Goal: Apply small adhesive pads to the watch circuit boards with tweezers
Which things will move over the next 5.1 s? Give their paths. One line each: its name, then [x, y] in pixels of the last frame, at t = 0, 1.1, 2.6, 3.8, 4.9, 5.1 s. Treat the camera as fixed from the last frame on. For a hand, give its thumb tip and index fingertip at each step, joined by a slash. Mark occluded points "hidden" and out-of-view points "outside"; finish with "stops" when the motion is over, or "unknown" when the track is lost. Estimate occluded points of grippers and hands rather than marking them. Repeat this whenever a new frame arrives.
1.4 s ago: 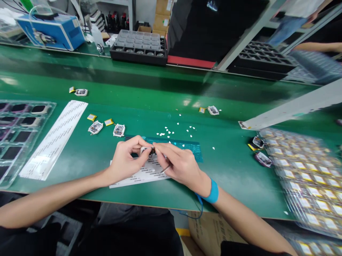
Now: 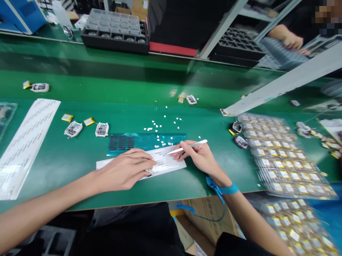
white watch case with yellow battery: [149, 171] [143, 151] [136, 137] [122, 135] [126, 141] [128, 142]
metal tweezers: [187, 146] [186, 145] hidden [166, 136] [153, 169] [152, 171]
left hand: [149, 172]/[156, 170] [147, 160]/[151, 141] [135, 141]/[141, 131] [124, 135]/[130, 136] [128, 141]/[124, 142] [128, 142]/[122, 145]
right hand: [179, 143]/[173, 153] [173, 141]/[161, 146] unknown

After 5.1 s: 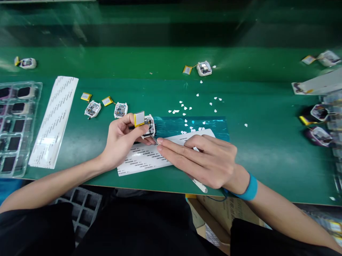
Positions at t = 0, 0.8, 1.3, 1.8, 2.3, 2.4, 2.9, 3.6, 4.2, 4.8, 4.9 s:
white watch case with yellow battery: [148, 126] [148, 122] [145, 121] [128, 65] [118, 67] stops
white watch case with yellow battery: [204, 68] [204, 68] [204, 68] [204, 68] [265, 45] hidden [183, 151] [154, 143] [160, 152] [157, 152] [157, 153]
metal tweezers: [181, 164] [186, 159] [191, 156] [188, 152] [192, 150] [203, 154] [186, 152] [183, 159] [196, 161] [192, 164] [188, 162]
left hand: [150, 127]/[143, 130] [155, 127]/[148, 112] [155, 129]/[150, 111] [136, 59]/[136, 62] unknown
right hand: [173, 151]/[161, 148] [180, 150]/[165, 144] [184, 146]/[171, 141] [181, 143]/[173, 137] [187, 149]/[179, 134] [196, 148]/[187, 133] [182, 138]/[173, 136] [175, 141]/[164, 138] [178, 139]/[171, 135] [176, 144]/[168, 135] [177, 144]/[167, 138]

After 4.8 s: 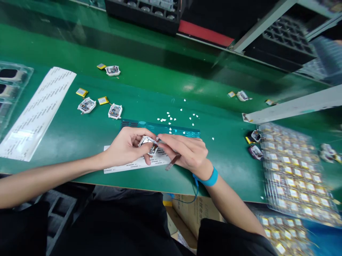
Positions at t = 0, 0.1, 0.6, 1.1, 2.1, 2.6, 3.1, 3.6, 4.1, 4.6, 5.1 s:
white watch case with yellow battery: [149, 145] [148, 146] [149, 143] [152, 138] [152, 147] [161, 156] [160, 162] [160, 164] [160, 144] [158, 143] [158, 142]
metal tweezers: [173, 162] [169, 161] [168, 158] [167, 155] [171, 139] [215, 143] [203, 153] [201, 151] [202, 135] [190, 137] [192, 143]
white printed adhesive sheet: [144, 161] [144, 161] [144, 161] [144, 161] [144, 161] [144, 161] [146, 151] [147, 152] [149, 154] stops
left hand: [155, 148]/[159, 145] [154, 147]/[158, 146] [154, 145]/[157, 144] [153, 141]/[152, 132] [151, 146]/[152, 147] [157, 157]/[163, 156] [158, 161]/[165, 159] [159, 161]/[166, 159] [159, 149]/[167, 137] [159, 154]/[167, 137] [158, 143]/[166, 136]
right hand: [162, 145]/[156, 136] [162, 145]/[155, 139] [183, 129]/[169, 117] [170, 139]/[159, 135] [154, 145]/[152, 144] [194, 138]/[183, 154] [202, 146]/[188, 161] [201, 147]/[186, 155] [197, 128]/[180, 135] [181, 131]/[166, 141] [184, 137]/[170, 141]

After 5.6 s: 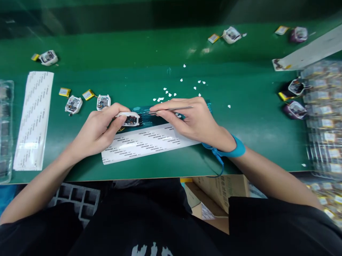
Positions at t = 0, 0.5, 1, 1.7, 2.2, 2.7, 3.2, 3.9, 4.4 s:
white watch case with yellow battery: [129, 119] [131, 124] [130, 104] [132, 103] [131, 106] [129, 107] [129, 107] [129, 109] [129, 104]
metal tweezers: [171, 110] [160, 111] [172, 105] [170, 142] [163, 143] [161, 142] [163, 142] [162, 144] [167, 137]
left hand: [128, 119]/[135, 118] [128, 122]/[138, 120] [133, 103]/[137, 105] [137, 104]/[135, 109] [136, 106]/[135, 110] [134, 107]/[133, 110] [134, 107]/[132, 112] [134, 109]/[128, 117] [137, 107]/[130, 112]
right hand: [158, 113]/[150, 117] [153, 115]/[145, 117] [172, 102]/[158, 99] [167, 138]/[153, 134] [159, 138]/[145, 135] [157, 139]/[144, 135] [159, 140]/[144, 132] [158, 141]/[144, 134] [158, 134]/[146, 127]

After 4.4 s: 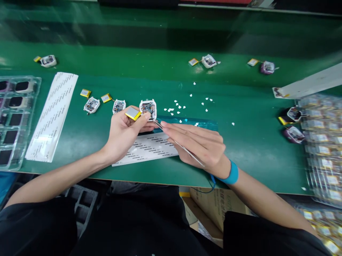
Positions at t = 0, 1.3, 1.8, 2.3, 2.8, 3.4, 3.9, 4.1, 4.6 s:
white watch case with yellow battery: [148, 110] [134, 63] stops
white watch case with yellow battery: [209, 61] [198, 58] [180, 113] [165, 134] [164, 138] [164, 137] stops
metal tweezers: [179, 144] [188, 128] [201, 133] [183, 145] [186, 138] [187, 136] [181, 133] [180, 147] [173, 156]
left hand: [154, 113]/[146, 117] [209, 48]/[204, 44] [186, 112]/[188, 106] [168, 133]/[176, 127] [170, 136]/[170, 136] [170, 137]/[171, 134] [169, 137]/[170, 131] [169, 137]/[168, 128] [169, 134]/[160, 133]
right hand: [170, 140]/[162, 132] [181, 130]/[176, 122] [190, 126]/[187, 115] [174, 136]/[168, 134] [174, 134]/[172, 133] [180, 128]/[176, 120] [185, 127]/[174, 116] [183, 134]/[171, 127] [176, 139]/[165, 130]

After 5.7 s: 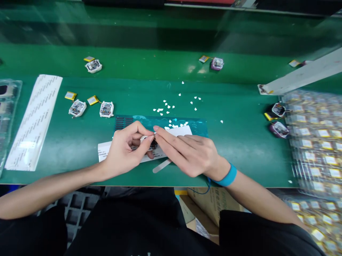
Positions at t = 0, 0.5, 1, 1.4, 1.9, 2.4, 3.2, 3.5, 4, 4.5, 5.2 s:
white watch case with yellow battery: [149, 142] [153, 141] [161, 155] [161, 155] [161, 155] [155, 140] [155, 139] [154, 138] [125, 98] [140, 132] [143, 132]
metal tweezers: [162, 166] [178, 131] [217, 116] [207, 141] [202, 142] [219, 124] [193, 125] [194, 130] [163, 128] [167, 122] [167, 134]
left hand: [156, 138]/[150, 140] [155, 144]/[151, 137] [162, 155]/[169, 153] [159, 155]/[168, 153] [160, 153]/[168, 152] [158, 143]/[167, 136] [161, 149]/[165, 128] [157, 143]/[163, 129] [128, 98]/[131, 97] [134, 132]/[142, 133] [139, 132]/[144, 131]
right hand: [168, 145]/[155, 140] [154, 141]/[154, 136] [196, 112]/[177, 135] [196, 137]/[194, 154] [194, 139]/[190, 155] [208, 120]/[196, 126] [179, 124]/[167, 134] [177, 130]/[164, 135] [152, 131]/[142, 127] [158, 124]/[149, 127] [161, 127]/[152, 126]

